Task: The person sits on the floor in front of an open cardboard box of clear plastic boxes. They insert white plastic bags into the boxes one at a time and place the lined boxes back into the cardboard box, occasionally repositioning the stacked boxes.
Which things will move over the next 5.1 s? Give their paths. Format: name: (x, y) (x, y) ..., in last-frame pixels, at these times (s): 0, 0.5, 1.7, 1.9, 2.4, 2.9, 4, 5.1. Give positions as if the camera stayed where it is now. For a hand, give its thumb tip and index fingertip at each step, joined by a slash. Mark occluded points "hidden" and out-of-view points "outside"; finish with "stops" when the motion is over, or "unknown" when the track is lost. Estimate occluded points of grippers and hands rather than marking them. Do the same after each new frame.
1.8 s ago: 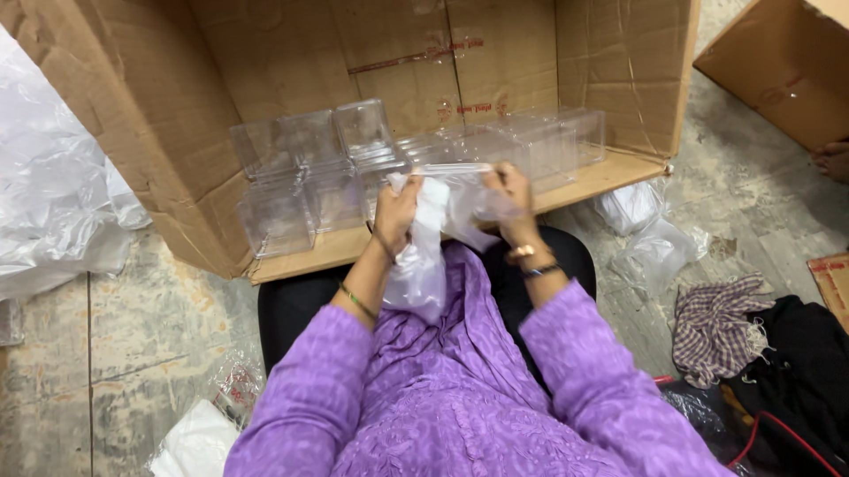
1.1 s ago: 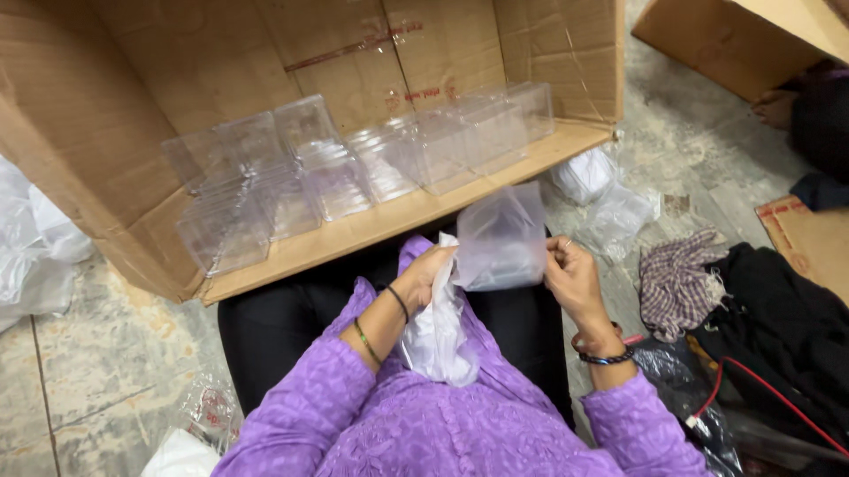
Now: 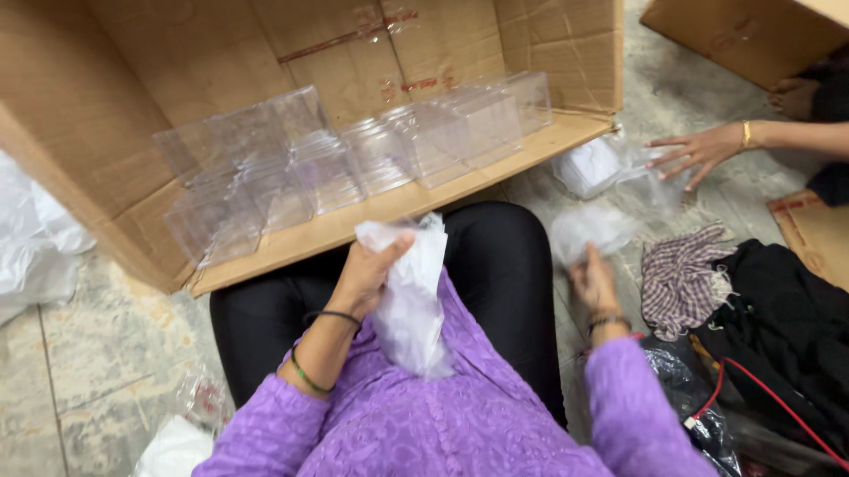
bunch of white plastic bags: (409, 291) (422, 271) (415, 239) (448, 304) (444, 302) (424, 266) (443, 271) (469, 230)
clear plastic box with bag: (590, 232) (630, 204) stops
clear plastic box with bag: hidden hidden (448, 151) (511, 219) (550, 212) (647, 159) (668, 133) (668, 133)
left hand: (410, 241)/(412, 233) (424, 220)/(418, 209) (412, 145)/(418, 142) (463, 213)/(463, 198) (485, 236)/(480, 234) (436, 208)/(427, 220) (471, 199)/(462, 212) (463, 140)/(471, 131)
right hand: (591, 231)/(578, 233) (450, 205)/(446, 202) (482, 117)/(485, 130) (552, 205)/(555, 210) (568, 238)/(571, 224) (643, 145)/(638, 156) (508, 179)/(492, 187) (539, 122)/(538, 137)

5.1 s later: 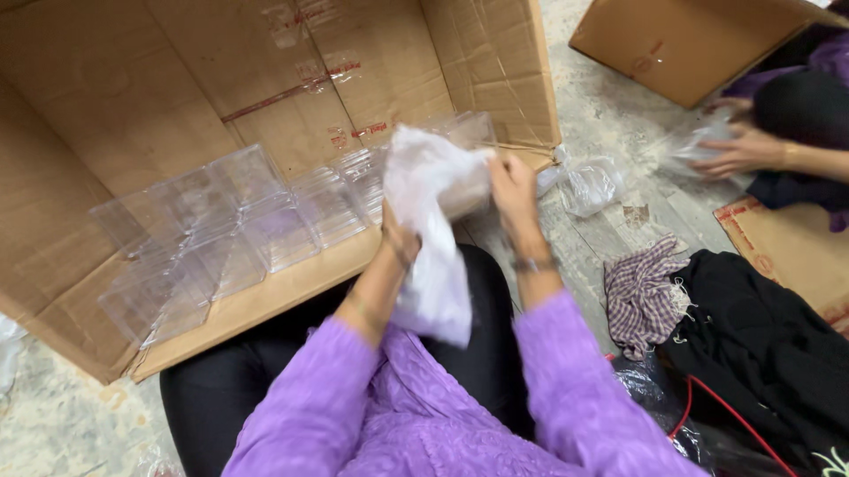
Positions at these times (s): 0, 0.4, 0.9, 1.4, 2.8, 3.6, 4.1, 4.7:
bunch of white plastic bags: (430, 272) (404, 349) (382, 343) (280, 324) (217, 370) (214, 467) (269, 435) (251, 442)
clear plastic box with bag: (451, 179) (452, 274) (530, 249) (607, 156) stops
clear plastic box with bag: hidden hidden hidden hidden (203, 287) (204, 386) (549, 271) (575, 194)
left hand: (414, 184)/(421, 174) (419, 271)/(422, 260) (395, 291)/(405, 284) (320, 279)/(298, 296) (158, 306)/(155, 302) (190, 365)/(184, 365) (290, 371)/(303, 354) (272, 362)/(276, 364)
right hand: (486, 161)/(486, 174) (487, 301)/(496, 264) (551, 241)/(541, 248) (355, 295)/(353, 255) (214, 249)/(227, 257) (242, 398)/(211, 356) (553, 270)/(549, 267) (367, 148)/(377, 118)

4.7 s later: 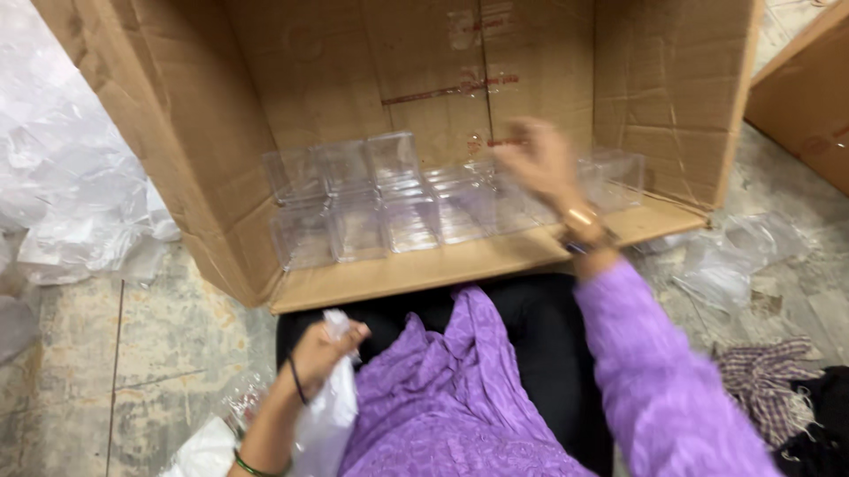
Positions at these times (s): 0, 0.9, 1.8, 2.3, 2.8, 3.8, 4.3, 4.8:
bunch of white plastic bags: (328, 397) (322, 386) (325, 323) (318, 326) (319, 332) (330, 322) (293, 398) (310, 354)
stack of clear plastic boxes: (393, 162) (414, 123) (420, 244) (423, 233) (424, 244) (418, 251) stops
stack of clear plastic boxes: (344, 168) (344, 168) (355, 173) (367, 127) (481, 231) hidden hidden (482, 239)
stack of clear plastic boxes: (293, 176) (293, 176) (293, 176) (293, 176) (293, 176) (302, 168) (351, 254) (360, 251)
left hand: (362, 332)/(363, 334) (344, 350)/(352, 353) (428, 279)/(393, 247) (424, 280)/(392, 247) (419, 275)/(391, 247) (426, 282)/(404, 252) (356, 318)/(330, 295) (361, 278)/(349, 262)
right hand: (508, 160)/(525, 134) (422, 149)/(421, 93) (357, 177)/(357, 131) (380, 143)/(378, 93) (490, 260)/(463, 204) (308, 190)/(305, 137) (371, 272)/(344, 213) (442, 201)/(441, 161)

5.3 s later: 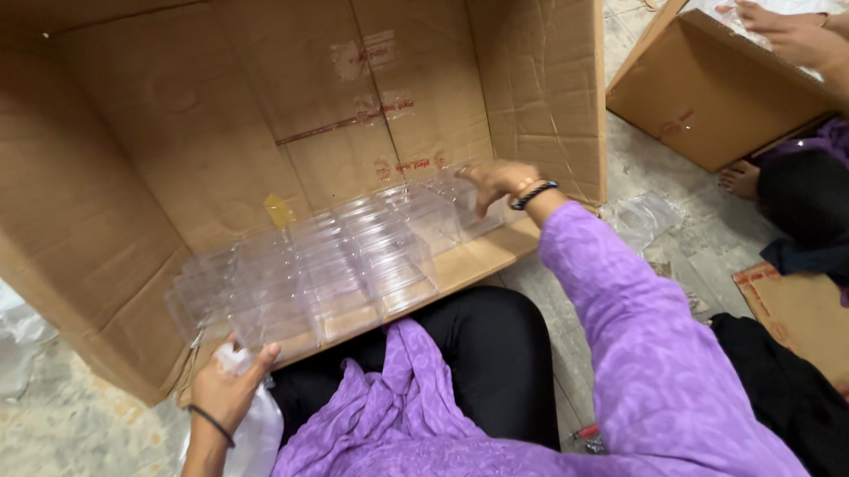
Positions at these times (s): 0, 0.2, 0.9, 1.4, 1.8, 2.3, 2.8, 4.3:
stack of clear plastic boxes: (272, 318) (273, 324) (269, 325) (268, 326) (266, 323) (266, 325) (266, 334) (271, 332)
stack of clear plastic boxes: (478, 199) (472, 202) (482, 189) (445, 254) (453, 250) stops
stack of clear plastic boxes: (520, 186) (520, 186) (520, 186) (520, 186) (519, 190) (510, 191) (487, 199) (540, 210)
left hand: (274, 350)/(238, 340) (271, 356)/(240, 346) (272, 356)/(241, 347) (266, 354)/(237, 350) (266, 354)/(245, 353) (265, 356)/(245, 344) (264, 364)/(234, 353) (261, 368)/(228, 356)
right hand: (483, 216)/(454, 173) (481, 226)/(450, 185) (488, 211)/(459, 152) (463, 273)/(406, 222) (515, 209)/(496, 162) (521, 214)/(497, 164) (497, 219)/(470, 166) (551, 215)/(545, 162)

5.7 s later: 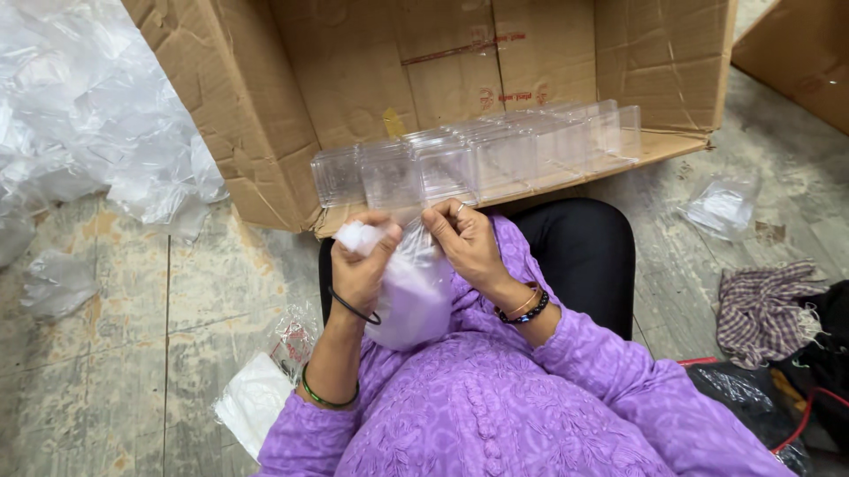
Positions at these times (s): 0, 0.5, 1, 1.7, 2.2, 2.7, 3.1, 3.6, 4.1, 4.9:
bunch of white plastic bags: (402, 289) (345, 345) (364, 279) (313, 351) (387, 320) (420, 268) (419, 287) (400, 263) (414, 260) (329, 353)
clear plastic box with bag: (391, 179) (391, 179) (374, 191) (342, 282) (648, 274) hidden hidden hidden hidden hidden
clear plastic box with bag: hidden hidden hidden hidden hidden hidden (443, 181) (440, 192) (447, 191) (349, 278)
left hand: (395, 235)/(388, 233) (339, 275)/(345, 275) (344, 210)/(344, 195) (355, 281)/(347, 265) (415, 276)/(421, 272) (445, 217)/(435, 223) (429, 232)/(429, 238) (403, 185)/(404, 178) (418, 166)/(415, 163) (331, 265)/(334, 264)
right hand: (428, 218)/(425, 226) (430, 250)/(424, 250) (409, 178)/(414, 184) (377, 308)/(366, 241) (665, 263)/(669, 265) (565, 190)/(562, 175) (457, 221)/(454, 229) (474, 170)/(473, 154) (474, 151)/(478, 153) (383, 300)/(373, 244)

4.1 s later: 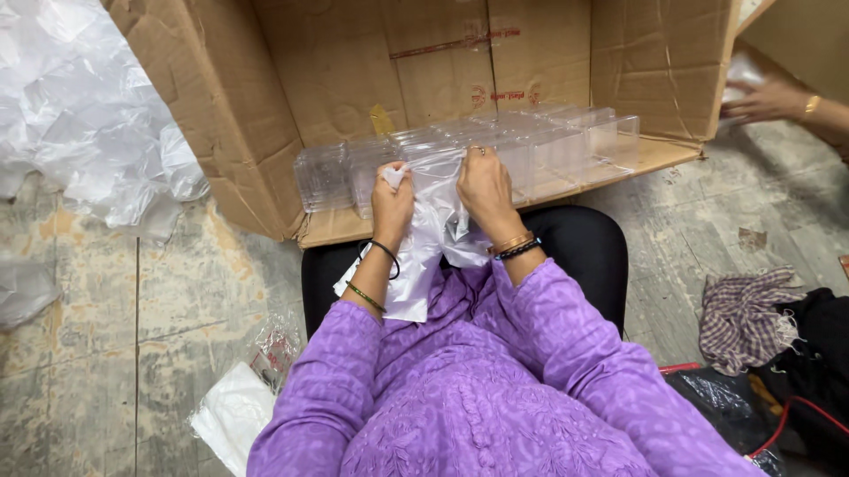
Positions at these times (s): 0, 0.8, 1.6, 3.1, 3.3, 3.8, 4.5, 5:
bunch of white plastic bags: (402, 265) (313, 361) (381, 307) (418, 306) (441, 249) (477, 287) (476, 341) (477, 312)
clear plastic box with bag: (438, 196) (335, 286) (692, 228) hidden hidden hidden hidden hidden
clear plastic box with bag: hidden hidden hidden (491, 174) (483, 189) (532, 230) (533, 307) (652, 255)
left hand: (407, 167)/(404, 164) (315, 269)/(318, 268) (401, 241)/(405, 243) (431, 250)/(438, 254) (447, 176)/(450, 167) (488, 216)/(492, 204) (510, 281)/(510, 287) (512, 270)/(511, 274)
right hand: (466, 154)/(470, 156) (370, 310)/(360, 253) (694, 213)/(678, 227) (516, 239)/(508, 235) (517, 163)/(517, 155) (583, 205)/(587, 216) (584, 301)/(592, 287) (654, 245)/(655, 247)

